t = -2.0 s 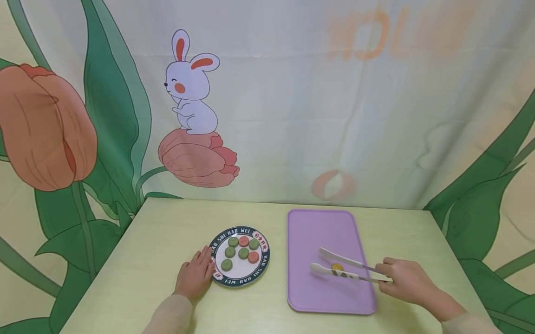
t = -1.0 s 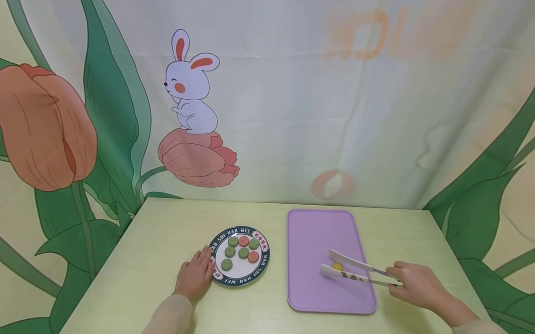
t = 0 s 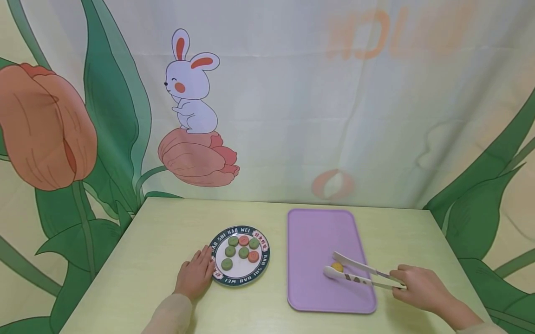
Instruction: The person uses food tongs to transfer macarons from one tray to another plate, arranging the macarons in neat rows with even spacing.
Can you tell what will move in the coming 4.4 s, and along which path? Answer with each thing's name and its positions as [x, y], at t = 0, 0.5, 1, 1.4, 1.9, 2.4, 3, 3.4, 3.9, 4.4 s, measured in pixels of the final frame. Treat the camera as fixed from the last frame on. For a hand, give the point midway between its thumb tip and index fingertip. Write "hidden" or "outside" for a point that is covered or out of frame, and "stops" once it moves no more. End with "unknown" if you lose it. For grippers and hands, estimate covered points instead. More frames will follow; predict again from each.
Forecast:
white food tongs: [366, 274] [368, 275] [368, 274] [368, 274] [368, 274] [367, 268] [361, 263] [355, 260] [348, 260] [337, 258]
yellow macaron: [337, 267] [337, 267] [337, 267] [339, 264] [339, 264] [338, 257] [332, 253] [325, 250] [317, 250] [307, 249]
right hand: [374, 272] [376, 273] [376, 273] [376, 273] [376, 273] [377, 268] [372, 264] [365, 261] [357, 258] [348, 257]

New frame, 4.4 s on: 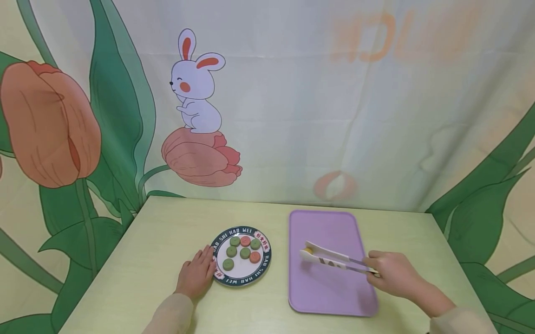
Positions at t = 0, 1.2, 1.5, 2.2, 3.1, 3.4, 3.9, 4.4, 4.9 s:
white food tongs: [339, 260] [312, 260] [305, 261] [290, 264] [276, 264] [272, 264] [269, 265] [266, 264] [264, 264]
yellow macaron: [309, 250] [282, 253] [276, 254] [262, 258] [250, 261] [247, 262] [245, 262] stops
right hand: [351, 259] [327, 257] [321, 258] [308, 259] [294, 259] [291, 260] [286, 260] stops

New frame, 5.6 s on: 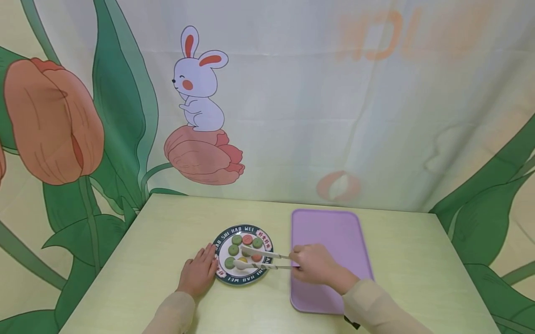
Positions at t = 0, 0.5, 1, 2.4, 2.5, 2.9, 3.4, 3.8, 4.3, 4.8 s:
white food tongs: [268, 261] [275, 261] [283, 261] [303, 258] [305, 257] [311, 257] [318, 256] [326, 254] [335, 253] [345, 253]
right hand: [286, 254] [294, 255] [300, 255] [316, 256] [318, 255] [324, 256] [329, 257] [335, 256] [342, 256] [351, 258]

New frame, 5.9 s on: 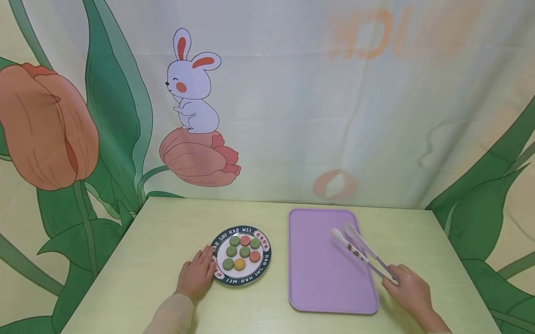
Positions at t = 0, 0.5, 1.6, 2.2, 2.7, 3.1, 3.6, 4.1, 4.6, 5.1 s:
white food tongs: [367, 253] [374, 253] [386, 254] [388, 252] [390, 252] stops
right hand: [367, 262] [372, 263] [379, 263] [380, 260] [380, 261] [381, 263] stops

